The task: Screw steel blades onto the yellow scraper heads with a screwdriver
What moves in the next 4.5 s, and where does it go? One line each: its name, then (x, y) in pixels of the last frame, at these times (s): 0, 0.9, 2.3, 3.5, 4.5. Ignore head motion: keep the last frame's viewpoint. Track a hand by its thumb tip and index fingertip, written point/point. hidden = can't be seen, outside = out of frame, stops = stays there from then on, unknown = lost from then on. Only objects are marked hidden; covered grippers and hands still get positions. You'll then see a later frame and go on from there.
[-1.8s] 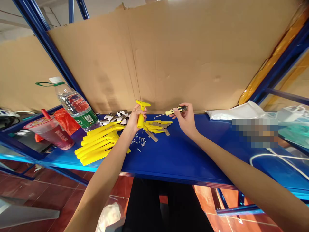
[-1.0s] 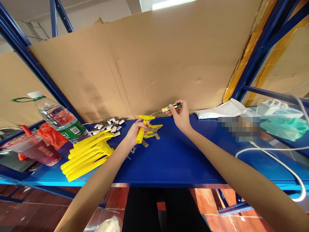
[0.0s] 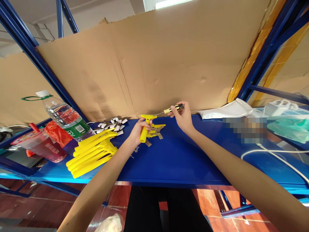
black and pale yellow screwdriver: (171, 110) (169, 110) (166, 112) (162, 114) (161, 116)
right hand: (171, 106)/(177, 105) (168, 108)/(175, 105) (165, 112)/(170, 108) (164, 116)/(163, 113) (163, 117)/(163, 115)

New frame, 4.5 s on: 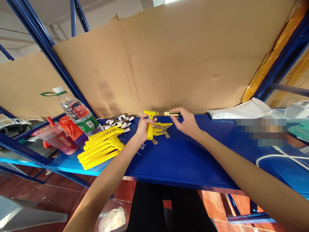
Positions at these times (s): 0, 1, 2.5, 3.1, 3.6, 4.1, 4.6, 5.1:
yellow scraper: (150, 124) (153, 123) (155, 124) (154, 124) stops
black and pale yellow screwdriver: (169, 114) (179, 108) (182, 107) (179, 108) (180, 107) (181, 106) (182, 107) (178, 108)
left hand: (154, 123)/(147, 115) (158, 126)/(154, 114) (160, 125)/(155, 114) (159, 125)/(153, 115) (160, 126)/(155, 115) stops
right hand: (171, 115)/(171, 113) (181, 104)/(185, 105) (182, 102)/(187, 102) (180, 107)/(184, 99) (180, 105)/(185, 99) (181, 104)/(186, 95) (182, 104)/(187, 94) (177, 107)/(182, 99)

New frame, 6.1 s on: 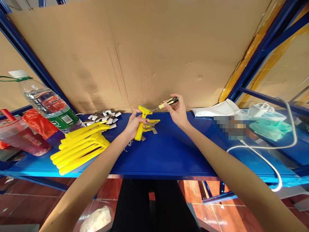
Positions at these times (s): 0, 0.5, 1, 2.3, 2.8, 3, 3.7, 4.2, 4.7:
yellow scraper: (141, 122) (142, 122) (142, 122) (142, 123) (142, 122) (136, 117) (127, 110) stops
black and pale yellow screwdriver: (166, 104) (166, 104) (167, 105) (166, 104) (167, 105) (167, 105) (147, 121) (144, 124) (149, 120)
left hand: (147, 123)/(142, 112) (147, 123)/(143, 112) (147, 124)/(143, 112) (147, 124)/(143, 112) (146, 123)/(143, 112) (141, 118)/(136, 108) (130, 111)/(123, 100) (132, 112)/(127, 100) (131, 111)/(123, 101)
right hand: (165, 104)/(170, 96) (165, 104)/(170, 95) (164, 104)/(172, 98) (166, 105)/(171, 98) (165, 105)/(171, 98) (166, 104)/(174, 99) (145, 122)/(152, 118) (142, 124)/(149, 120) (147, 120)/(154, 116)

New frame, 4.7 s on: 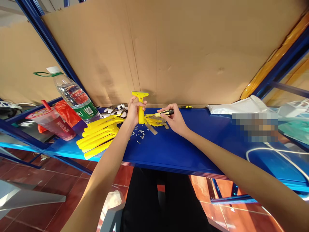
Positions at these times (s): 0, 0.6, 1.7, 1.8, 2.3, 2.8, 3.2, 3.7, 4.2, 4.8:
yellow scraper: (141, 106) (150, 115) (156, 117) (155, 117) (156, 117) (156, 117) (158, 119) (158, 117) (162, 121) (167, 126)
black and pale yellow screwdriver: (162, 114) (183, 97) (178, 100) (177, 100) (176, 102) (176, 102) (180, 99) (181, 97) (184, 98) (188, 100)
left hand: (144, 105)/(137, 95) (157, 111)/(149, 104) (162, 114)/(159, 107) (162, 114)/(160, 107) (161, 114)/(159, 107) (161, 114)/(158, 107) (167, 118)/(161, 109) (166, 117)/(159, 107) (170, 119)/(163, 110) (175, 122)/(168, 115)
right hand: (160, 114)/(167, 111) (182, 94)/(191, 94) (177, 98)/(185, 97) (177, 98)/(185, 97) (176, 99)/(183, 98) (175, 100)/(183, 98) (179, 97)/(187, 92) (180, 99)/(189, 87) (181, 100)/(192, 82) (187, 99)/(194, 82)

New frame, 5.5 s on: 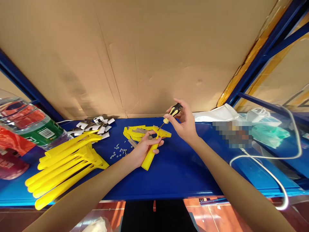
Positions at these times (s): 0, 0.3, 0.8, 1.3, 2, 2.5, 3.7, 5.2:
right hand: (167, 117)/(173, 100) (170, 116)/(172, 99) (167, 120)/(172, 98) (164, 121)/(170, 99) (164, 125)/(174, 96) (166, 121)/(174, 98) (165, 121)/(172, 98) (162, 126)/(167, 99)

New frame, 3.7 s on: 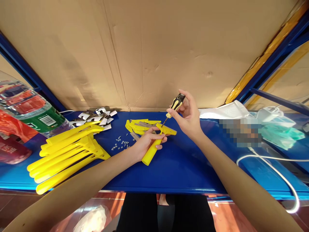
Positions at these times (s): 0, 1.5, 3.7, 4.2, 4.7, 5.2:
yellow scraper: (155, 143) (155, 143) (149, 138) (149, 137) (149, 136) (146, 131)
black and pale yellow screwdriver: (174, 108) (170, 108) (113, 98) (113, 106) (113, 112) (142, 100)
black and white blade box: (101, 111) (101, 111) (105, 109) (100, 113) (103, 114) (124, 90)
left hand: (166, 137)/(159, 129) (165, 137)/(160, 130) (157, 127)/(152, 119) unknown
right hand: (171, 113)/(180, 88) (167, 119)/(174, 90) (112, 106)/(109, 99) (112, 113)/(112, 109) (114, 121)/(112, 110) (133, 100)/(132, 78)

